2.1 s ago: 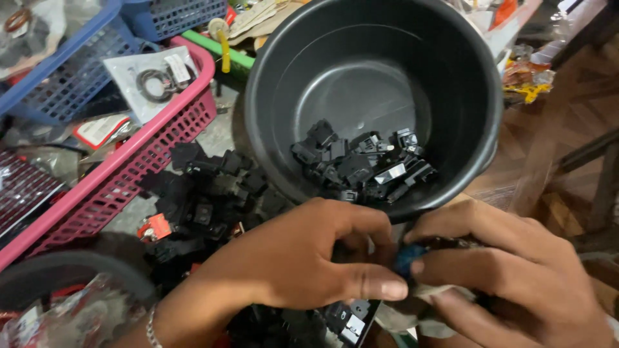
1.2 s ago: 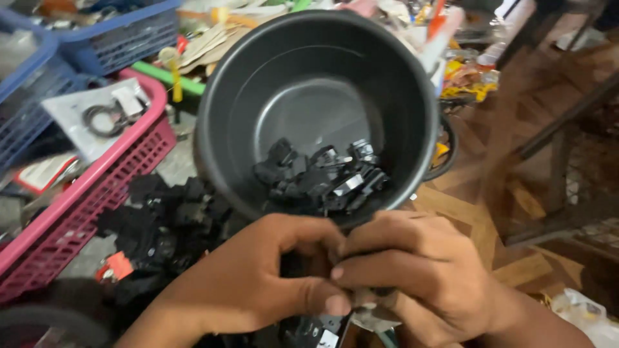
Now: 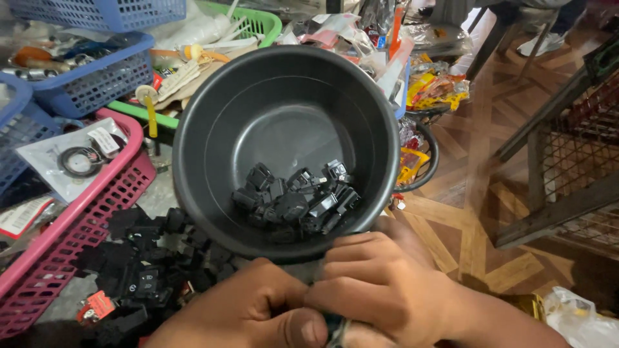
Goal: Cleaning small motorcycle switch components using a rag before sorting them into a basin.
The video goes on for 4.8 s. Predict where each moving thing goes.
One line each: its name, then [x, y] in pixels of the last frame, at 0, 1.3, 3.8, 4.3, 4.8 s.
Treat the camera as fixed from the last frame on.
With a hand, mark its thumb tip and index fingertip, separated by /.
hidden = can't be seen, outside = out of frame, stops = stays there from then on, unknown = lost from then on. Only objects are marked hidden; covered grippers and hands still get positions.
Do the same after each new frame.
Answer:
grey-beige rag: [339, 331] [345, 320] [341, 299] [346, 294] [357, 288]
blue and white switch: [332, 321] hidden [199, 194] stops
left hand: [325, 329]/outside [318, 286]/[310, 298] unknown
right hand: [329, 329]/[318, 302] [340, 297]/[309, 255] [326, 255]/[320, 242] [340, 260]/[324, 231] [372, 276]/[354, 257]

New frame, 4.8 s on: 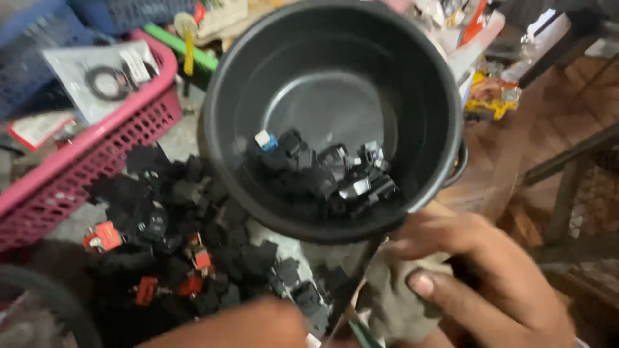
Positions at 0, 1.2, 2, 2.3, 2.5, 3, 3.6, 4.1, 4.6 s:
grey-beige rag: [401, 295] [380, 282] [444, 245] [424, 238] [385, 226] [389, 271] [436, 256] [441, 256] [471, 267]
small black switch: hidden [362, 260] [360, 228] [360, 223] [345, 237] [362, 272] hidden hidden hidden
left hand: outside [370, 298]/[379, 213] [345, 271]/[360, 212] [345, 260]/[360, 198] [360, 276]/[381, 236] [374, 309]/[391, 292] [351, 314]/[354, 304] [348, 306]/[360, 289] [406, 324]/[426, 301]
right hand: [421, 286]/[406, 261] [372, 286]/[379, 235] [515, 288]/[492, 196] [441, 270]/[461, 216] [361, 285]/[357, 220] [393, 287]/[380, 268] [453, 249]/[462, 222] [448, 253]/[456, 213] [490, 257]/[496, 196]

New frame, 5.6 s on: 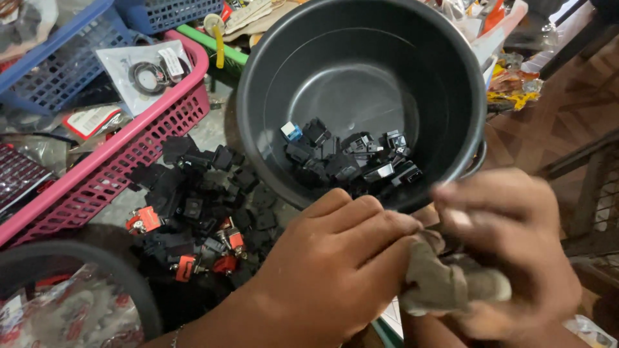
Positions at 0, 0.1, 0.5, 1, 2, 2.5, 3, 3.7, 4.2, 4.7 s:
grey-beige rag: [445, 278] [444, 278] [444, 308] [433, 271] [453, 206] [423, 232] [434, 257] [443, 251] [438, 258] [428, 253]
small black switch: hidden hidden [451, 256] [428, 223] [393, 208] [384, 197] [394, 222] [394, 225] [414, 214] [403, 194]
left hand: [414, 266]/[428, 236] [418, 262]/[430, 238] [438, 271]/[440, 265] [385, 249]/[423, 226] [388, 237]/[402, 191] [388, 233]/[389, 178] [387, 252]/[407, 211] [381, 249]/[411, 223] [390, 242]/[418, 247] [386, 241]/[398, 227]
right hand: [436, 291]/[449, 218] [423, 268]/[427, 204] [411, 284]/[389, 220] [442, 246]/[417, 190] [483, 202]/[536, 145] [438, 240]/[439, 220] [416, 242]/[430, 213] [463, 224]/[467, 197] [435, 243]/[445, 228] [429, 228]/[426, 208]

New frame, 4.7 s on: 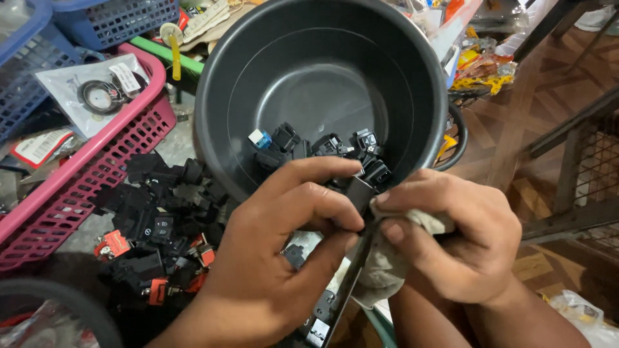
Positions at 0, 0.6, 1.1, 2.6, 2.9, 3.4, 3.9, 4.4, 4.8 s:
grey-beige rag: [392, 253] [387, 252] [387, 260] [324, 283] [325, 273] [311, 299] [329, 296] [338, 308] [342, 303]
black switch with metal pins: hidden hidden hidden [260, 254] [264, 256] [267, 269] [280, 289] [287, 297] [289, 296]
left hand: [345, 247]/[353, 233] [343, 249]/[349, 217] [316, 228]/[332, 208] [248, 290]/[246, 256] [269, 309]/[241, 239] [279, 304]/[246, 248] [283, 313]/[261, 274] [287, 315]/[273, 285] [286, 321]/[273, 285]
right hand: [392, 227]/[386, 207] [386, 228]/[385, 210] [402, 242]/[410, 229] [314, 274]/[312, 254] [324, 245]/[324, 221] [314, 286]/[301, 259] [325, 302]/[321, 283] [330, 307]/[327, 295] [329, 303]/[333, 288]

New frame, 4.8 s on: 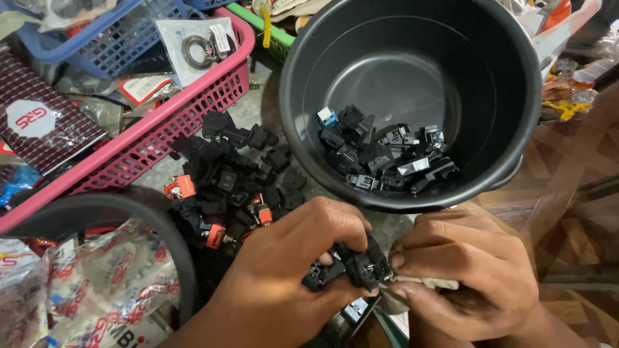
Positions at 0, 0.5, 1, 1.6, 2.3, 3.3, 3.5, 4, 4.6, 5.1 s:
grey-beige rag: [408, 287] [409, 288] [413, 288] [415, 291] [413, 292] [388, 261] [396, 260] [410, 270] [413, 270] [407, 269]
black switch with metal pins: [368, 265] [370, 265] [376, 263] [377, 261] [374, 264] [356, 241] [353, 233] [369, 248] [373, 253] [372, 233]
left hand: [357, 288]/[359, 250] [370, 295]/[364, 239] [377, 306]/[367, 235] [367, 295]/[379, 229] [368, 290]/[368, 233] [342, 275]/[357, 214] [333, 273]/[365, 205] [346, 281]/[383, 222] [350, 278]/[391, 226] [361, 270]/[383, 206]
right hand: [392, 285]/[404, 270] [397, 285]/[411, 269] [396, 285]/[414, 269] [394, 291]/[414, 274] [394, 288]/[413, 272] [387, 287]/[391, 270] [396, 278]/[410, 265] [410, 257]/[426, 238] [414, 263]/[431, 247] [424, 278]/[430, 272]

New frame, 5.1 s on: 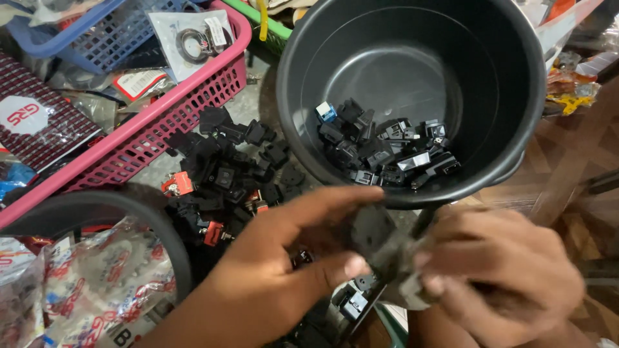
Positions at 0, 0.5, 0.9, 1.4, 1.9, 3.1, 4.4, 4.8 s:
grey-beige rag: [406, 266] [345, 296] [371, 268] [406, 261] [411, 250] [399, 268] [372, 277] [390, 307]
black switch with metal pins: [370, 230] [332, 174] [324, 108] stops
small black switch: hidden hidden hidden hidden [369, 245] [360, 265] [354, 272] [366, 260]
left hand: [359, 269]/[382, 202] [323, 218]/[310, 153] [319, 236]/[339, 221] [327, 270]/[344, 255] [343, 262]/[368, 227] [369, 293]/[376, 193] [369, 307]/[365, 254] [375, 297]/[379, 238]
right hand: [423, 275]/[430, 269] [351, 323]/[343, 317] [372, 298]/[364, 292] [402, 261]/[415, 241] [454, 243]/[459, 214] [398, 269]/[397, 255] [364, 289]/[356, 245] [382, 285]/[371, 238]

